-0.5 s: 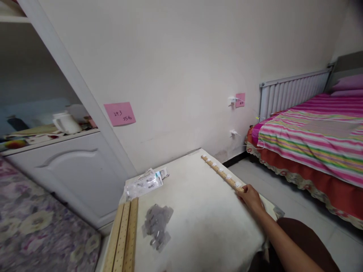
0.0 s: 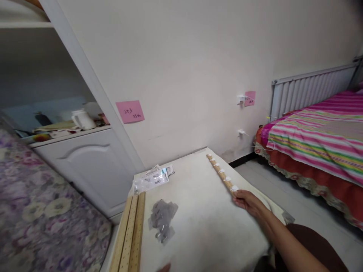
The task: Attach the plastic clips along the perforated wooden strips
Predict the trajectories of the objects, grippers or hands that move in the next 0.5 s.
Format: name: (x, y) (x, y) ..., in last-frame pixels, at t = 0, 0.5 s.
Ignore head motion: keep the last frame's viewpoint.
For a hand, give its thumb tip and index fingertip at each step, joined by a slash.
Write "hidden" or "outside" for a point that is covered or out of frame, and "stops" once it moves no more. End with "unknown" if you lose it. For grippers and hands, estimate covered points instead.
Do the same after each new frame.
perforated wooden strip: (221, 174) (206, 192)
right hand: (233, 194)/(235, 193) (218, 223)/(220, 221)

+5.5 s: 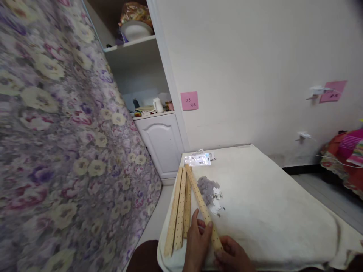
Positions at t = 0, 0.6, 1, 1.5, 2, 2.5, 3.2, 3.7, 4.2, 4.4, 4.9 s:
perforated wooden strip: (201, 204) (185, 196) (185, 198) (186, 199) (185, 203) (184, 206) (183, 204) (182, 204) (183, 201) stops
perforated wooden strip: (181, 206) (181, 198) (181, 199) (182, 200) (181, 205) (179, 208) (179, 207) (177, 206) stops
left hand: (208, 222)/(198, 210) (183, 218)/(180, 208) (185, 219)/(184, 210) (188, 221)/(184, 207) (181, 241)/(175, 223) (173, 255)/(173, 231) (169, 253)/(170, 230) (169, 251)/(170, 229) (196, 244)/(196, 233) (210, 234)/(213, 229) (210, 229)/(215, 225)
right hand: (217, 250)/(216, 247) (199, 251)/(201, 246) (200, 252)/(201, 248) (202, 253)/(203, 248) (202, 238)/(201, 230) (194, 234)/(193, 223) (192, 234)/(189, 224) (195, 238)/(191, 228) (223, 224)/(218, 222) (223, 213)/(217, 214) (223, 210)/(216, 208)

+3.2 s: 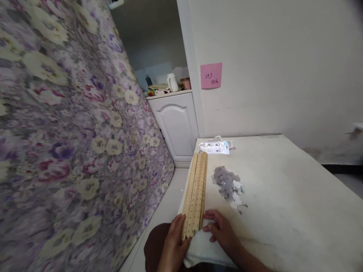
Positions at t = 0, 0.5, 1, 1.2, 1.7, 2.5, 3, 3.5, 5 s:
perforated wooden strip: (198, 192) (197, 191) (197, 188) (197, 188) (197, 188) (197, 188) (197, 188) (198, 188) (214, 193)
left hand: (184, 239)/(185, 216) (184, 237)/(184, 216) (215, 240)/(215, 228) (231, 232)/(234, 227) (230, 226)/(236, 222) (229, 227)/(233, 222) (228, 228)/(235, 225) (206, 221)/(207, 211) unknown
right hand: (209, 226)/(205, 215) (212, 231)/(208, 220) (246, 222)/(239, 219) (246, 211)/(239, 210) (247, 208)/(238, 204) (245, 196)/(240, 194) (247, 201)/(240, 199) (250, 210)/(245, 208) (226, 227)/(219, 215)

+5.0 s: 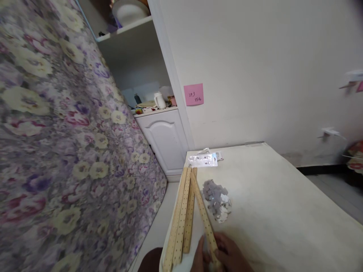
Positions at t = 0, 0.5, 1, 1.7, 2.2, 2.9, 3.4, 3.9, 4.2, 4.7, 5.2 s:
perforated wooden strip: (204, 212) (228, 230) (261, 255) (263, 241) (259, 235) (260, 235) (260, 234) (267, 237) stops
small white plastic clip: hidden hidden hidden hidden hidden hidden hidden (226, 214) (226, 213) (222, 221) (213, 229)

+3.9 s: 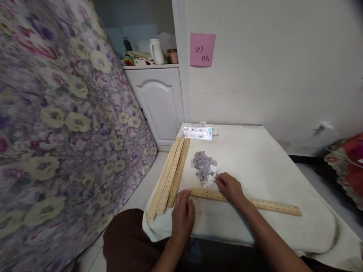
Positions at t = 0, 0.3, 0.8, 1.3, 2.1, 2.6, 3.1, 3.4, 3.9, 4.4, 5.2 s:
small white plastic clip: (210, 181) (210, 181) (206, 186) (196, 192) (197, 191) (196, 190) (196, 190) (196, 191) (196, 191) (196, 191) (199, 189)
right hand: (220, 182)/(217, 181) (218, 181)/(216, 182) (214, 183)/(210, 183) (199, 185)/(195, 186) (200, 185)/(196, 184) (200, 185)/(195, 184) (201, 184)/(196, 184) (200, 184)/(195, 185) (200, 184)/(195, 184) (200, 184)/(194, 182) (204, 184)/(201, 183)

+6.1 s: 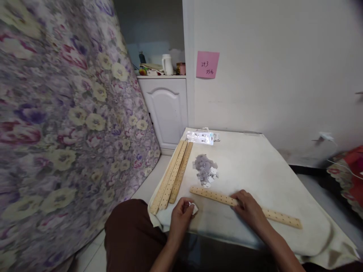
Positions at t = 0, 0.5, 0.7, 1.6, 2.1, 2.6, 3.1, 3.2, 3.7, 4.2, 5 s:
perforated wooden strip: (242, 205) (233, 216) (232, 215) (221, 209) (221, 208) (219, 207) (220, 207) stops
small white plastic clip: (194, 209) (189, 206) (189, 206) (196, 187) (195, 183) stops
left hand: (195, 204)/(193, 204) (188, 202)/(185, 203) (189, 202)/(186, 204) (192, 190)/(194, 189) (191, 186)/(194, 186) (191, 187)/(192, 186) stops
right hand: (236, 206)/(231, 200) (227, 215)/(225, 211) (225, 211)/(223, 203) (198, 190)/(196, 185) (199, 184)/(194, 181) (198, 185)/(193, 180) (197, 186)/(192, 181) (197, 186)/(193, 181) (197, 185)/(192, 181) (195, 185)/(193, 182) (204, 187)/(201, 180)

